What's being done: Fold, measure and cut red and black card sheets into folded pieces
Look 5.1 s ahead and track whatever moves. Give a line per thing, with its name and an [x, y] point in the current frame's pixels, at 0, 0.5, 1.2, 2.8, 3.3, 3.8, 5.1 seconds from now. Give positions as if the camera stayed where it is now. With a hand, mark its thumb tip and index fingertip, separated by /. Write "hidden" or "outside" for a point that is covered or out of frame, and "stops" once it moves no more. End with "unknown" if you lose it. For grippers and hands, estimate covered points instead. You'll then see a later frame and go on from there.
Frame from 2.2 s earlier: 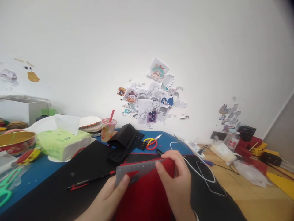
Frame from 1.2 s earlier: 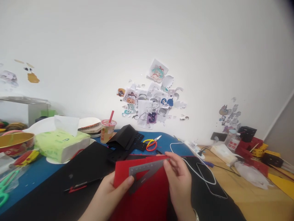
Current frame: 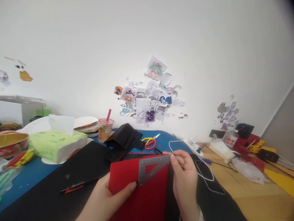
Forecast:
grey triangular ruler: hidden hidden hidden [149, 161] [160, 168] stops
large folded red card: [140, 192] [140, 193] [142, 191] [120, 214] stops
black pen-shaped tool: [159, 152] [159, 152] [159, 152] [159, 152] [162, 155] [166, 160] [166, 160]
left hand: [136, 179]/[132, 177] [137, 180]/[132, 179] [137, 179]/[132, 179] [91, 153]/[88, 141] unknown
right hand: [172, 155]/[174, 154] [175, 155]/[177, 154] [175, 155]/[177, 155] [163, 156]/[165, 152] [162, 156]/[161, 153] [145, 164]/[145, 157] [127, 164]/[129, 169]

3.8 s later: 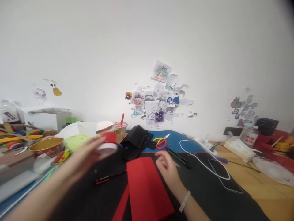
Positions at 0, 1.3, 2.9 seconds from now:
small red and white container: hidden [144, 167] [137, 173]
right hand: [158, 161]/[157, 155] [142, 160]/[145, 165] [134, 171]/[139, 172]

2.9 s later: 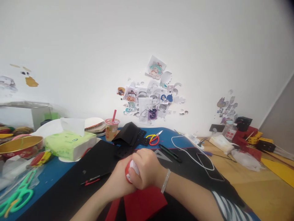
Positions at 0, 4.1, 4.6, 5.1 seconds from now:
large folded red card: [143, 198] [146, 180] [148, 179] [155, 161]
left hand: [138, 179]/[140, 168] [133, 190]/[141, 172] [142, 191]/[148, 171] [134, 166]/[136, 154]
right hand: [130, 170]/[134, 170] [154, 169]/[147, 165] [151, 168]/[149, 161] unknown

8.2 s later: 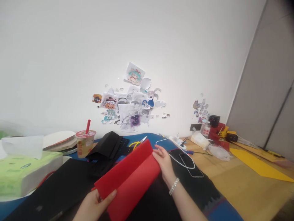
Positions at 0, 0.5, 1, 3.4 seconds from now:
large folded red card: [129, 180] [125, 181] [123, 195] [150, 151]
left hand: [117, 188]/[119, 187] [112, 179]/[112, 180] outside/[135, 195] unknown
right hand: [153, 152]/[153, 147] [149, 155]/[147, 159] [140, 172]/[140, 170] [147, 161]/[142, 162]

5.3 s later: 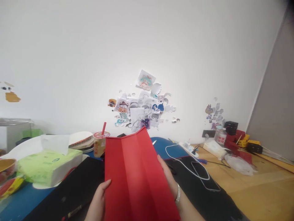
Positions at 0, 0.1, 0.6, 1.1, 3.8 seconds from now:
large folded red card: [136, 178] [136, 177] [135, 177] [134, 176] [126, 171]
left hand: [115, 182]/[118, 182] [114, 181]/[116, 183] [111, 182]/[113, 180] [111, 181]/[113, 181] [114, 173]/[112, 174]
right hand: [156, 154]/[141, 157] [158, 153]/[142, 154] [158, 155]/[145, 155] [158, 155]/[144, 155] [167, 153]/[167, 158]

